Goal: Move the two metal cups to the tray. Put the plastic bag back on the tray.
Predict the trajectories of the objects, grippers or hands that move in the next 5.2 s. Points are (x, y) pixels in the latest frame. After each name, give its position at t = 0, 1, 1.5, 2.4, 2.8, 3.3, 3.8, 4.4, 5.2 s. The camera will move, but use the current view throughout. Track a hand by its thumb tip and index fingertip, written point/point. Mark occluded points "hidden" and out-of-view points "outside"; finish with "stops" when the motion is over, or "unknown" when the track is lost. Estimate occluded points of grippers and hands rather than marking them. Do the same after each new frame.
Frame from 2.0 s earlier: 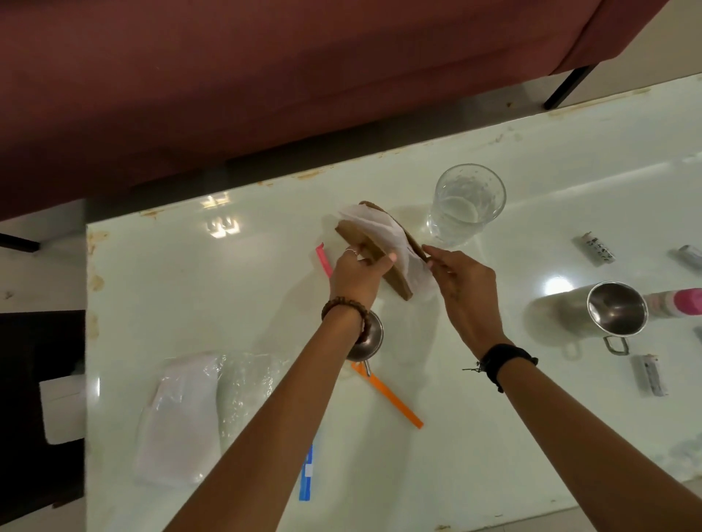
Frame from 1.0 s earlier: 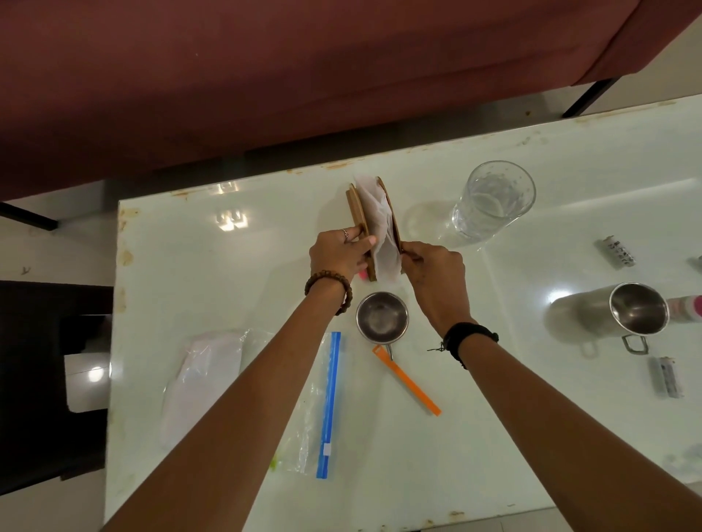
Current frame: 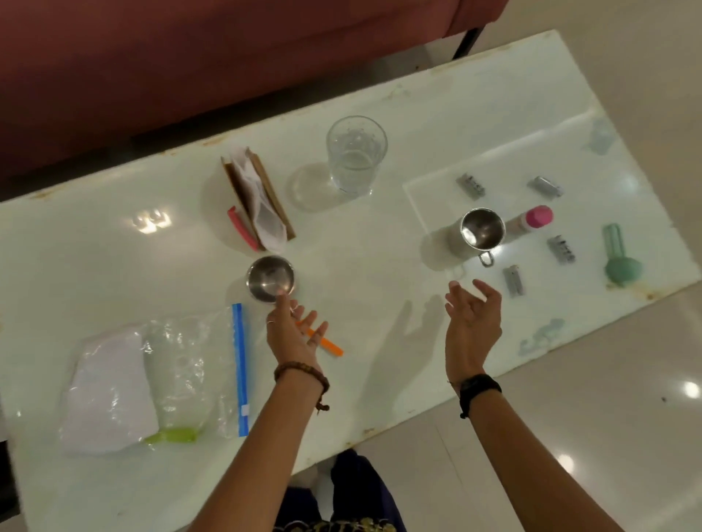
small steel cup: (271, 279) (201, 317) outside outside outside outside stops
small steel cup: (479, 231) (311, 297) outside outside outside outside stops
clear zip bag with blue seal: (156, 378) (156, 378) (156, 378) (156, 378) (156, 378) (156, 378) (156, 378) (158, 374) (47, 428)
left hand: (286, 293)/(298, 300) (212, 336)/(226, 346) outside outside outside outside (192, 423)/(187, 374) (198, 417)/(206, 402) outside
right hand: (453, 282)/(468, 281) (313, 322)/(296, 330) outside outside outside outside (232, 358)/(223, 357) (253, 390)/(219, 370) (8, 472)/(29, 466)

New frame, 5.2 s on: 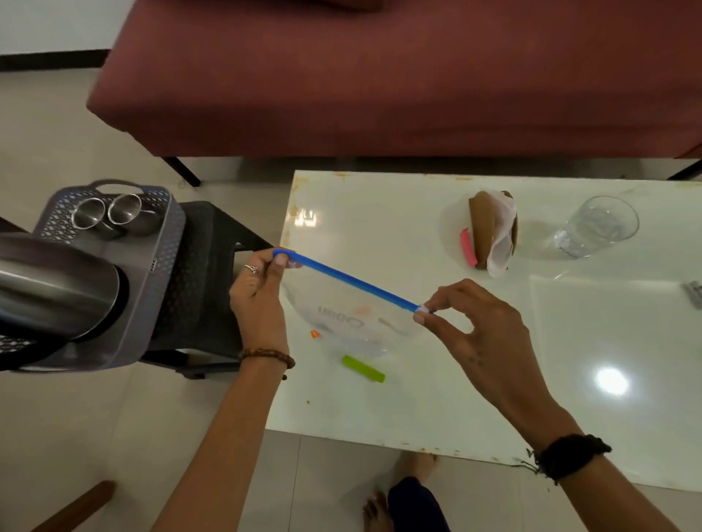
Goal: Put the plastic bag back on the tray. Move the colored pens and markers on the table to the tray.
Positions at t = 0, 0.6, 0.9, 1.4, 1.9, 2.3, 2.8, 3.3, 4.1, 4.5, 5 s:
clear zip bag with blue seal: (349, 312) (356, 296) (271, 251) (95, 210) (101, 209) (112, 211) stops
orange sealing clip: (500, 351) (500, 351) (500, 351) (500, 351) (500, 351) (500, 351) (500, 351) (496, 352) (254, 291) (139, 293) (144, 292)
orange sealing clip: (317, 333) (317, 333) (317, 333) (317, 333) (317, 333) (317, 333) (317, 333) (339, 329) (237, 254) (127, 283) (128, 302)
left hand: (283, 256)/(294, 256) (289, 233)/(299, 228) (223, 257)/(214, 241) (85, 233)/(42, 229) (107, 230)/(68, 236) (144, 238)/(127, 219) (334, 328)/(345, 310) (346, 328)/(361, 311) (224, 252)/(223, 235) (106, 265)/(114, 266) (221, 294)/(227, 289)
right hand: (415, 313)/(422, 317) (392, 299)/(374, 301) (314, 260)/(267, 245) (94, 207)/(83, 209) (96, 214)/(86, 207) (162, 222)/(159, 212) (405, 325)/(393, 315) (500, 349)/(494, 337) (236, 263)/(247, 250) (107, 263)/(115, 250) (227, 286)/(228, 273)

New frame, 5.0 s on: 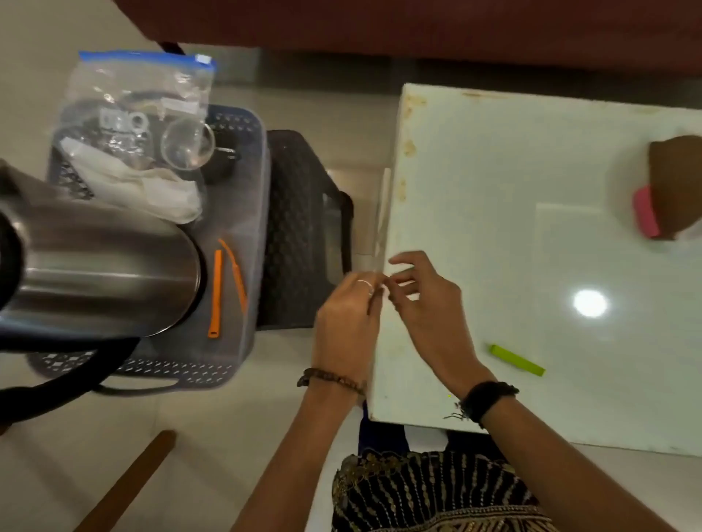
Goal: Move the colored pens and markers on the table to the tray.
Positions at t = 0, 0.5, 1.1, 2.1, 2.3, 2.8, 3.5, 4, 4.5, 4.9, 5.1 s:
green sealing clip: (517, 360) (512, 359) (549, 332) (213, 261) (240, 262) hidden hidden hidden hidden hidden (246, 256)
pink sealing clip: (645, 212) (645, 212) hidden (204, 270) (227, 269) (225, 276) stops
white AA battery: outside outside outside outside outside outside outside outside outside (295, 257) (182, 301)
white AA battery: outside outside outside outside outside outside outside outside outside (360, 275) (226, 289)
left hand: (378, 290)/(380, 280) (565, 249)/(609, 236) (627, 223)/(639, 223) (210, 274)/(196, 242) (220, 261)/(216, 244) (506, 282)/(502, 275) outside outside outside (304, 263)/(294, 257) (192, 302)/(182, 305)
right hand: (387, 278)/(386, 259) (544, 361)/(533, 336) (587, 339)/(577, 327) (200, 272)/(214, 253) (213, 266)/(218, 241) (505, 273)/(495, 271) outside outside outside (345, 268)/(338, 266) (209, 281)/(217, 273)

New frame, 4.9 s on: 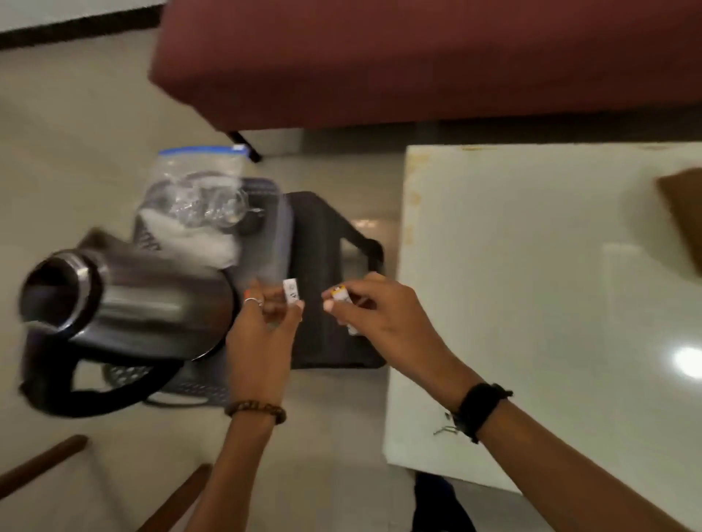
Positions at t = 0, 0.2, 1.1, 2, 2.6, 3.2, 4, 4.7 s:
white AA battery: (291, 292) (209, 330) hidden hidden hidden hidden hidden hidden
white AA battery: (344, 307) (240, 320) hidden hidden hidden hidden hidden hidden
white AA battery: hidden hidden hidden outside outside (583, 259) (246, 363) hidden
white AA battery: hidden hidden hidden outside outside (638, 270) (236, 348) hidden
left hand: (299, 297)/(290, 292) (216, 331)/(210, 334) (585, 294)/(591, 296) outside outside (601, 267)/(608, 254) (237, 360)/(236, 359) (559, 311)/(560, 306)
right hand: (326, 300)/(324, 299) (227, 312)/(234, 306) (584, 297)/(579, 302) outside outside (656, 271)/(645, 276) (234, 335)/(239, 332) (573, 300)/(563, 297)

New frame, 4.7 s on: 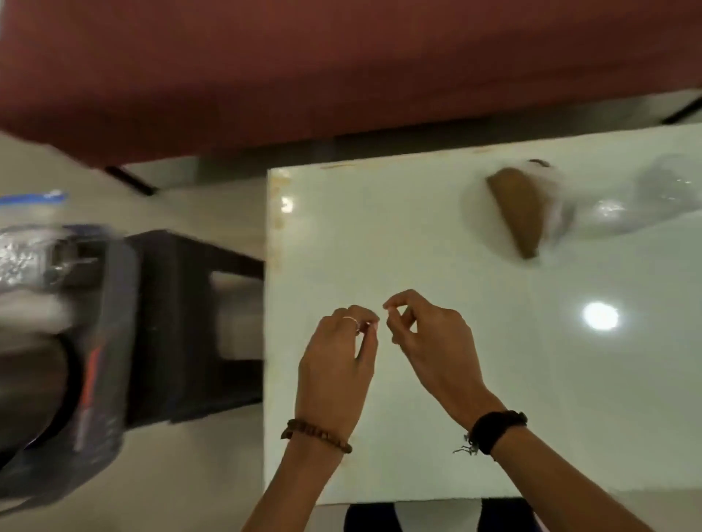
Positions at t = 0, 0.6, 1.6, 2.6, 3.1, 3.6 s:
small bottle with pink cap: outside outside outside outside (52, 337) (74, 317)
mint green plastic scoop: outside outside outside (7, 378) (70, 311) (51, 321)
left hand: (373, 323)/(376, 318) outside outside (23, 412)/outside (58, 338)/(37, 328) (90, 336)/(58, 311)
right hand: (388, 309)/(383, 306) outside outside outside/(6, 372) (83, 313)/(75, 285) (70, 324)/(67, 325)

